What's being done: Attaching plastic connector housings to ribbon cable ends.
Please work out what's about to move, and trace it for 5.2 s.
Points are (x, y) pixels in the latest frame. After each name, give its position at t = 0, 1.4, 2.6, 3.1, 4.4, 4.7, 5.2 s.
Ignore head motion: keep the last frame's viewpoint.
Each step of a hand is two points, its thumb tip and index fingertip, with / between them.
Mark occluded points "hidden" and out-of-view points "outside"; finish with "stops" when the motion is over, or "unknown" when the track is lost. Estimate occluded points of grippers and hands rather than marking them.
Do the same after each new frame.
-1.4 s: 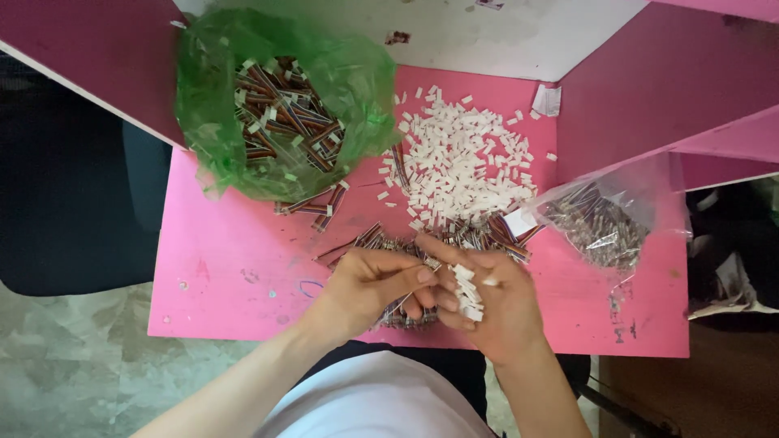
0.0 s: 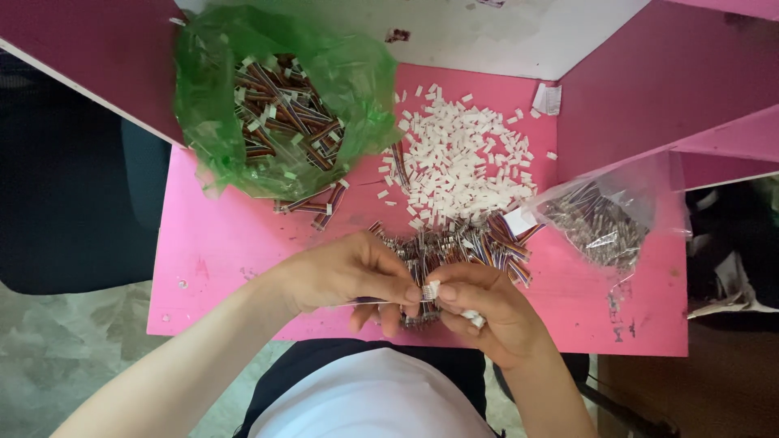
multicolored ribbon cable: (383, 301) (386, 292) (394, 271) hidden hidden hidden (344, 208)
handful of white connector housings: (472, 316) (476, 302) (466, 282) (457, 287) (459, 290) (481, 274) hidden
white connector housing: (430, 291) (428, 286) (427, 270) (418, 279) (424, 256) (398, 229) (356, 186)
left hand: (411, 294)/(411, 311) (413, 285)/(412, 301) (407, 282)/(397, 290) (396, 281)/(395, 285) (412, 277)/(415, 253) (358, 223)/(360, 208) (417, 307)/(419, 297)
right hand: (450, 291)/(436, 281) (444, 291)/(433, 281) (431, 280)/(428, 270) (422, 287)/(418, 276) (433, 266)/(428, 258) (486, 232)/(465, 246) (443, 285)/(436, 309)

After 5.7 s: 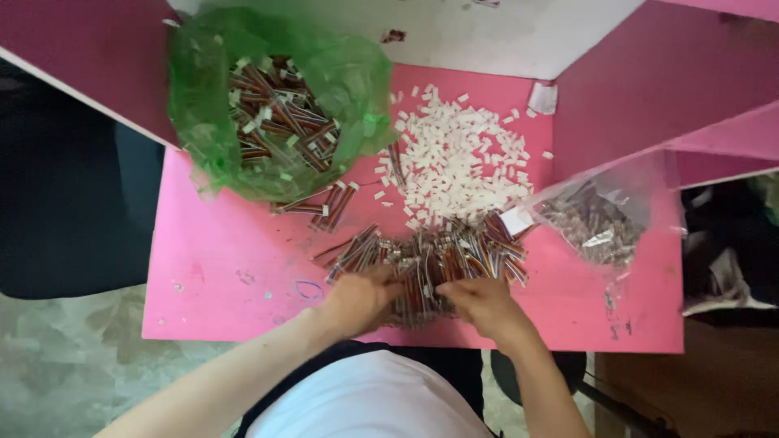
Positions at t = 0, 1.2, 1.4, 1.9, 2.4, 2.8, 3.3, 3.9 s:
multicolored ribbon cable: hidden hidden hidden hidden (420, 269) (412, 253) (414, 298) (404, 296)
handful of white connector housings: hidden hidden hidden (439, 315) (452, 324) (462, 315) (475, 303) hidden
left hand: (386, 309)/(397, 294) (357, 260)/(353, 255) (356, 256)/(347, 250) (401, 303)/(406, 285) (413, 281)/(430, 287) (416, 259)/(430, 261) (430, 290)/(444, 295) (427, 287)/(433, 295)
right hand: (446, 288)/(440, 297) (425, 282)/(423, 274) (418, 289)/(411, 294) (416, 279)/(412, 295) (434, 290)/(421, 307) (406, 294)/(395, 304) (455, 252)/(457, 285) (436, 256)/(424, 262)

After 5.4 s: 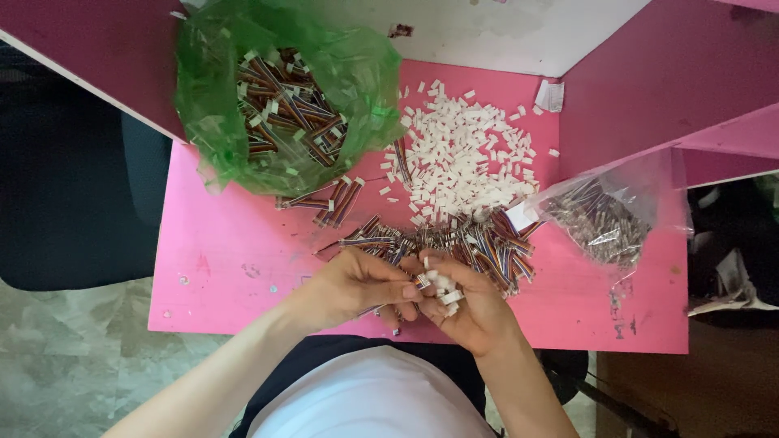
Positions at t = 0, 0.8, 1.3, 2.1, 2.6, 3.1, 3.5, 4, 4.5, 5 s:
multicolored ribbon cable: (392, 299) (370, 292) (372, 285) (383, 278) (389, 274) (392, 267) (363, 234) (326, 191) stops
handful of white connector housings: (443, 290) (463, 309) (470, 309) (465, 277) (465, 275) (456, 277) (452, 271) (455, 294) (425, 312) (436, 287)
white connector housing: (422, 281) (425, 280) (425, 281) (422, 268) (422, 266) (415, 265) (413, 256) (346, 172) stops
left hand: (409, 292)/(418, 301) (408, 288)/(406, 300) (405, 283)/(405, 296) (404, 281)/(392, 285) (399, 271)/(401, 288) (397, 275)/(391, 280) (399, 268)/(391, 276) (361, 269)/(362, 232) (392, 247)/(401, 252) (401, 223)/(422, 228)
right hand: (439, 261)/(426, 257) (442, 278)/(420, 274) (441, 280)/(425, 274) (427, 274)/(424, 267) (431, 273)/(428, 265) (422, 275)/(420, 265) (418, 265)/(414, 257) (447, 250)/(425, 270) (404, 274)/(377, 286) (400, 282)/(398, 286)

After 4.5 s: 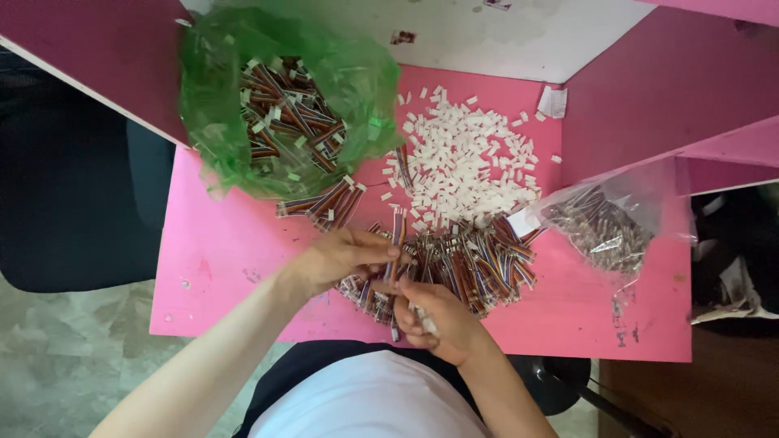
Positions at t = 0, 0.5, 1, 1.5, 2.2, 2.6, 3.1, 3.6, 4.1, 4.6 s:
multicolored ribbon cable: (396, 247) (401, 254) (415, 301) (398, 281) (401, 310) (381, 310) (380, 302) (391, 302) (389, 299) (396, 281)
handful of white connector housings: (425, 320) (436, 295) (479, 302) (469, 292) (482, 318) (490, 317) (490, 313) (488, 296) (482, 297) (473, 289)
white connector housing: hidden hidden hidden (448, 272) (447, 302) (440, 299) (437, 296) (439, 294) (430, 295) (430, 279)
left hand: (393, 254)/(402, 259) (402, 231)/(423, 236) (432, 288)/(444, 300) (412, 260)/(428, 270) (426, 315)/(431, 323) (412, 306)/(418, 320) (411, 301)/(416, 314) (418, 302)/(421, 310) (412, 298)/(410, 309) (418, 293)/(413, 308)
right hand: (404, 281)/(377, 292) (400, 290)/(398, 293) (460, 257)/(434, 262) (468, 258)/(436, 249) (453, 306)/(435, 290) (457, 299)/(442, 285) (455, 297)/(440, 282) (455, 293)/(440, 280) (442, 299)/(434, 284) (434, 288)/(431, 276)

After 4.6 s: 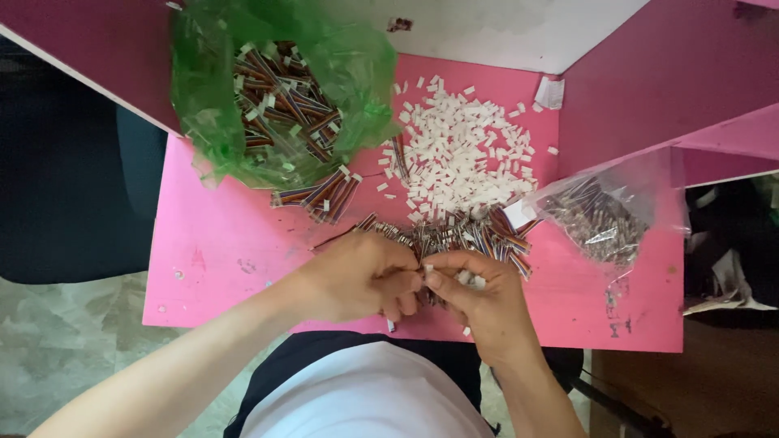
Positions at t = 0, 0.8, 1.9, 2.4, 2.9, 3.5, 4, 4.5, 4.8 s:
multicolored ribbon cable: hidden hidden hidden hidden (411, 252) (409, 249) (404, 250) (404, 305) (399, 284)
handful of white connector housings: (471, 280) (456, 281) hidden (422, 281) (448, 289) (447, 289) (462, 292) (480, 272) (473, 291)
left hand: (416, 283)/(412, 298) (389, 276)/(394, 281) (366, 269)/(350, 254) (388, 269)/(401, 254) (414, 272)/(423, 273) (415, 269)/(418, 274) (401, 226)/(421, 231) (431, 287)/(444, 296) (417, 265)/(429, 271)
right hand: (432, 279)/(429, 267) (417, 281)/(415, 270) (457, 324)/(456, 336) (416, 257)/(408, 271) (412, 284)/(407, 294) (415, 286)/(412, 295) (417, 292)/(407, 288) (438, 259)/(424, 262) (467, 251)/(432, 238)

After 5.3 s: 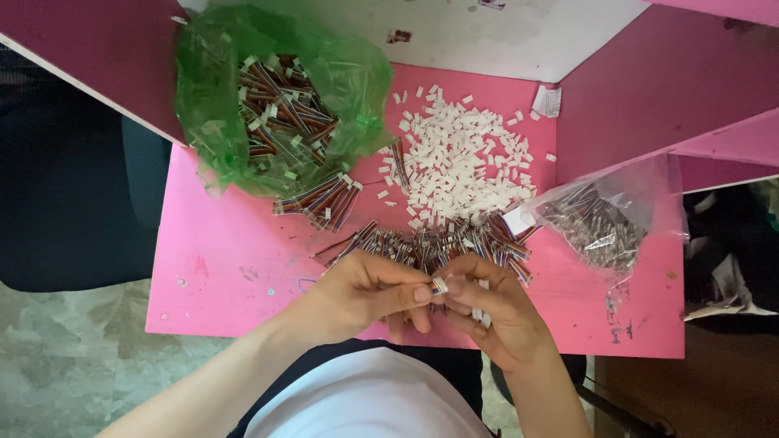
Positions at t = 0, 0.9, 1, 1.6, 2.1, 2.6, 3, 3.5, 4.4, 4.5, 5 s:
multicolored ribbon cable: (398, 304) (381, 310) (380, 309) (389, 305) (390, 304) (390, 304) (390, 305) (391, 306) (388, 297) (391, 287) (390, 301)
handful of white connector housings: (481, 308) (482, 318) (483, 318) (483, 318) (483, 317) (481, 318) (482, 318) (480, 315) (473, 298) (466, 298) (475, 300)
white connector housing: (439, 286) (435, 300) (434, 301) (433, 300) (433, 299) (432, 299) (433, 303) (431, 303) (427, 298) stops
left hand: (423, 294)/(435, 310) (413, 304)/(416, 318) (412, 303)/(414, 319) (415, 307)/(414, 317) (411, 306)/(412, 316) (413, 307)/(413, 318) (414, 306)/(414, 318) (413, 310)/(416, 317) (413, 302)/(408, 316) (414, 301)/(407, 315) (410, 281)/(414, 299)
right hand: (455, 282)/(448, 281) (449, 302)/(435, 291) (449, 305)/(435, 291) (449, 301)/(436, 288) (451, 301)/(437, 288) (451, 300)/(436, 286) (451, 305)/(437, 290) (448, 303)/(435, 293) (439, 303)/(434, 291) (429, 300)/(428, 289) (440, 298)/(432, 284)

